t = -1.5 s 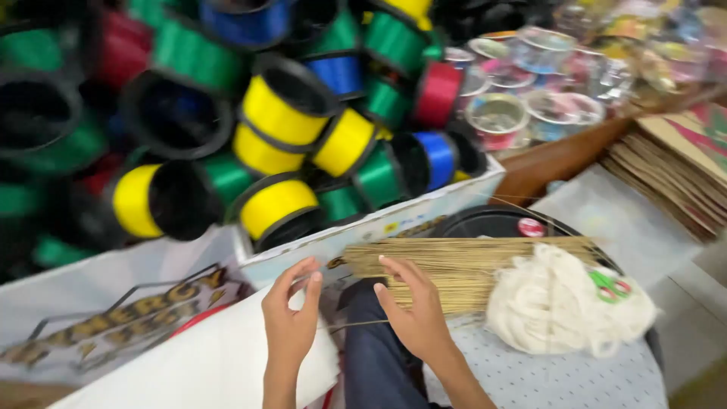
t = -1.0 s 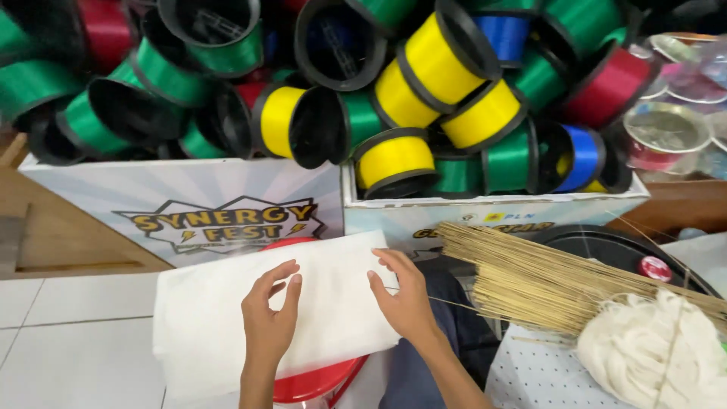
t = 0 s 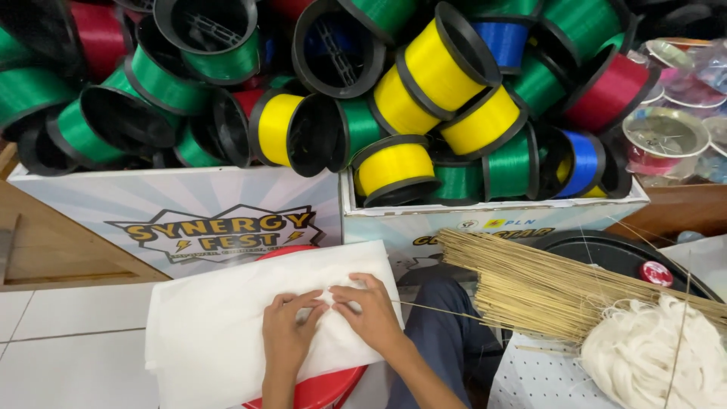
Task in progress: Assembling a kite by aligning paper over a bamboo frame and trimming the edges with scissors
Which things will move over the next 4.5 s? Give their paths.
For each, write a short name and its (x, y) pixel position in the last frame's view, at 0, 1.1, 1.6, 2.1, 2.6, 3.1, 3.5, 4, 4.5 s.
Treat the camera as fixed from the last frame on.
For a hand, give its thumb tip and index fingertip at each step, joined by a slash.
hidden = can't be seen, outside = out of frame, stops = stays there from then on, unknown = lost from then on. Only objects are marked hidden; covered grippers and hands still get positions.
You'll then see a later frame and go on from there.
translucent white paper sheet: (270, 325) (271, 323) (272, 322) (281, 321) (379, 300) (522, 314) (544, 315) (589, 320) (605, 324)
left hand: (325, 309)/(323, 292) (342, 311)/(329, 288) (338, 302)/(327, 284) (349, 267)/(327, 237) (414, 244)/(411, 228) (522, 266)/(524, 261) (589, 265)/(585, 267) (651, 279)/(651, 278) (685, 294)/(690, 285)
right hand: (334, 306)/(330, 288) (357, 280)/(358, 263) (372, 261)/(378, 246) (363, 254)/(374, 232) (471, 249)/(488, 227) (662, 308)/(684, 295) (702, 336)/(719, 326) outside outside

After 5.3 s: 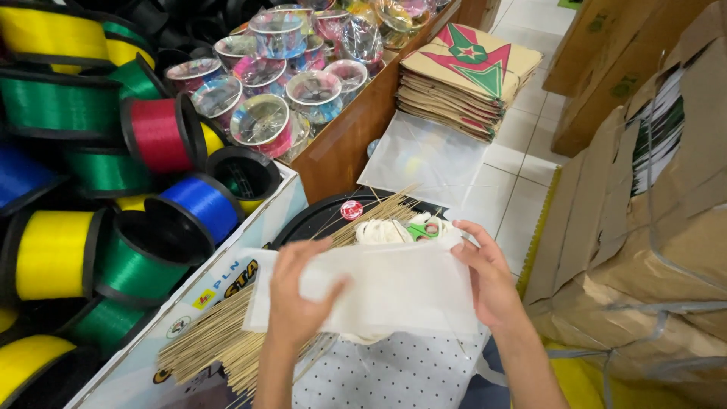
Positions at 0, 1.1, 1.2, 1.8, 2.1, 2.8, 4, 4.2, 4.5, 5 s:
translucent white paper sheet: (363, 290) (347, 259) (342, 248) (313, 209) (350, 315) (336, 323) (321, 335) (332, 302) stops
left hand: (349, 276)/(331, 242) (287, 227)/(292, 216) (276, 208)/(280, 196) (206, 141)/(215, 128) (159, 270)/(169, 274) outside/(190, 404) (354, 254)/(357, 240) (371, 226)/(375, 211) (352, 181)/(350, 167) (363, 180)/(355, 175)
right hand: (454, 245)/(453, 225) (407, 311)/(423, 254) (411, 298)/(423, 255) (414, 285)/(413, 282) (421, 264)/(424, 256) (464, 279)/(460, 250) (469, 266)/(475, 253) (466, 234)/(471, 226) (460, 186)/(466, 164) (435, 192)/(437, 174)

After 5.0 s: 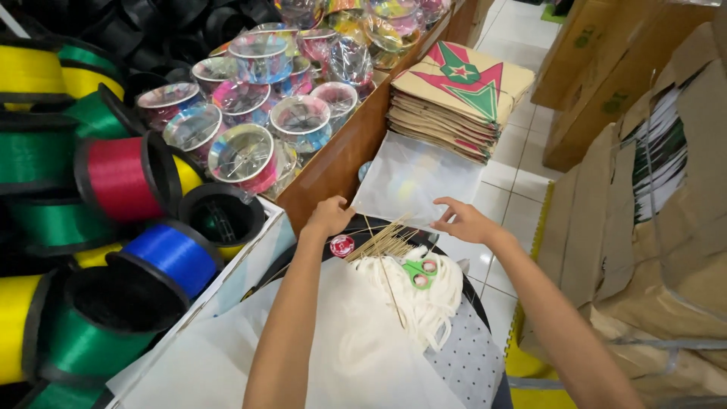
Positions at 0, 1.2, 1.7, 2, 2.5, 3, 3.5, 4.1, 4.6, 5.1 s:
translucent white paper sheet: (324, 358) (324, 358) (324, 358) (324, 358) (324, 358) (324, 358) (324, 358) (324, 358) (324, 358) (323, 378)
bamboo cross kite frame: (386, 282) (411, 253) (443, 161) (460, 154) (470, 191) (426, 314) (406, 327) (391, 357) (380, 342) (403, 311)
left hand: (354, 210)/(345, 204) (379, 143)/(372, 134) (399, 36)/(395, 18) (387, 14)/outside (317, 153)/(314, 158) (322, 296)/(328, 287) (305, 317)/(313, 316) (280, 342)/(289, 320) (242, 285)/(253, 267) (316, 266)/(307, 250)
right hand: (433, 225)/(433, 204) (469, 173)/(462, 143) (550, 74)/(542, 29) (600, 38)/(614, 47) (662, 126)/outside (607, 331)/(587, 257) (427, 313)/(394, 282) (397, 333)/(364, 314) (389, 318)/(373, 312) (417, 289)/(401, 285)

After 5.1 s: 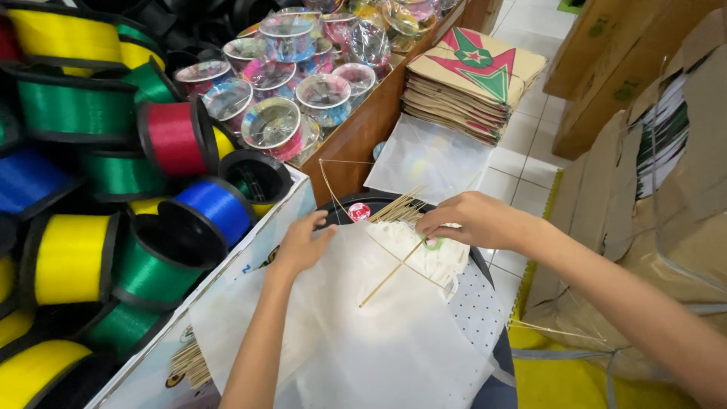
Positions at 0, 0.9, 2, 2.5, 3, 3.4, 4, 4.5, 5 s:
translucent white paper sheet: (338, 329) (407, 257) (414, 238) (422, 241) (419, 237) (441, 207) (431, 133) (408, 240) (390, 299)
bamboo cross kite frame: (416, 248) (438, 197) (433, 212) (440, 211) (440, 213) (444, 191) (455, 167) (445, 167) (429, 184)
left hand: (336, 227)/(326, 215) (380, 113)/(372, 102) (361, 220)/(331, 184) (341, 230)/(324, 207) (339, 227)/(327, 215) (372, 142)/(366, 119) (344, 111)/(335, 101) (313, 255)/(310, 243) (286, 348)/(272, 340)
right hand: (427, 239)/(413, 235) (459, 183)/(441, 174) (438, 214)/(420, 201) (448, 212)/(430, 197) (448, 215)/(430, 201) (453, 192)/(438, 175) (469, 169)/(466, 140) (457, 169)/(452, 142) (443, 187)/(435, 161)

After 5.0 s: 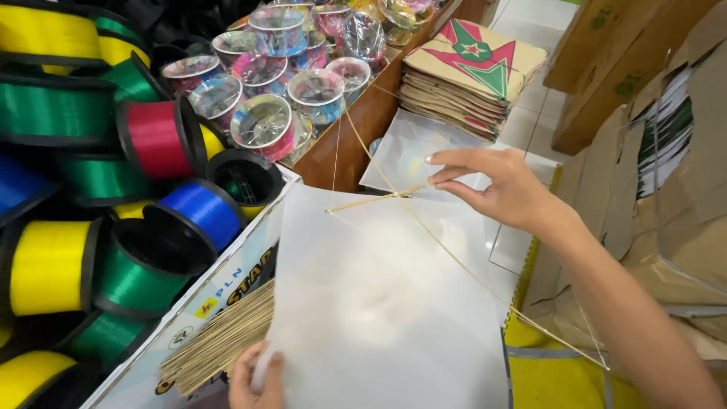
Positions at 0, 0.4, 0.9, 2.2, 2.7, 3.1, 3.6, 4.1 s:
bamboo cross kite frame: (425, 186) (401, 244) (383, 288) stops
left hand: (279, 352)/(266, 344) (295, 332)/(286, 321) (274, 354)/(270, 344) (268, 361)/(264, 353) (264, 362)/(261, 356) (263, 361)/(259, 356) stops
right hand: (439, 189)/(431, 163) (413, 239)/(396, 229) (401, 277)/(367, 282) (402, 287)/(368, 291) (400, 285)/(365, 290) (398, 284)/(365, 289) (398, 286)/(366, 289) (390, 290)/(366, 288)

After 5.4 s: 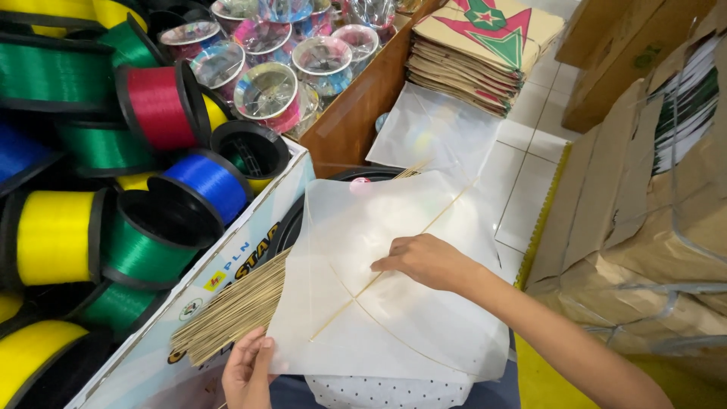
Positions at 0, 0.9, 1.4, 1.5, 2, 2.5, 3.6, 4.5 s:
translucent white paper sheet: (389, 278) (386, 274) (393, 262) (395, 258) (408, 239) (396, 243) (404, 246) (400, 250)
bamboo cross kite frame: (387, 267) (391, 268) (381, 242) (382, 234) (398, 216) (393, 219) (391, 235) (391, 238)
left hand: (268, 335)/(263, 329) (268, 336)/(265, 330) (276, 322)/(272, 311) (282, 316)/(276, 303) (299, 224)/(289, 213) (288, 293)/(280, 285) (300, 304)/(294, 292) (293, 306)/(289, 296)
right hand: (412, 258)/(377, 268) (421, 258)/(382, 269) (411, 226)/(374, 238) (417, 217)/(377, 229) (408, 209)/(398, 215) (414, 210)/(386, 214) (414, 230)/(381, 233) (402, 230)/(384, 236)

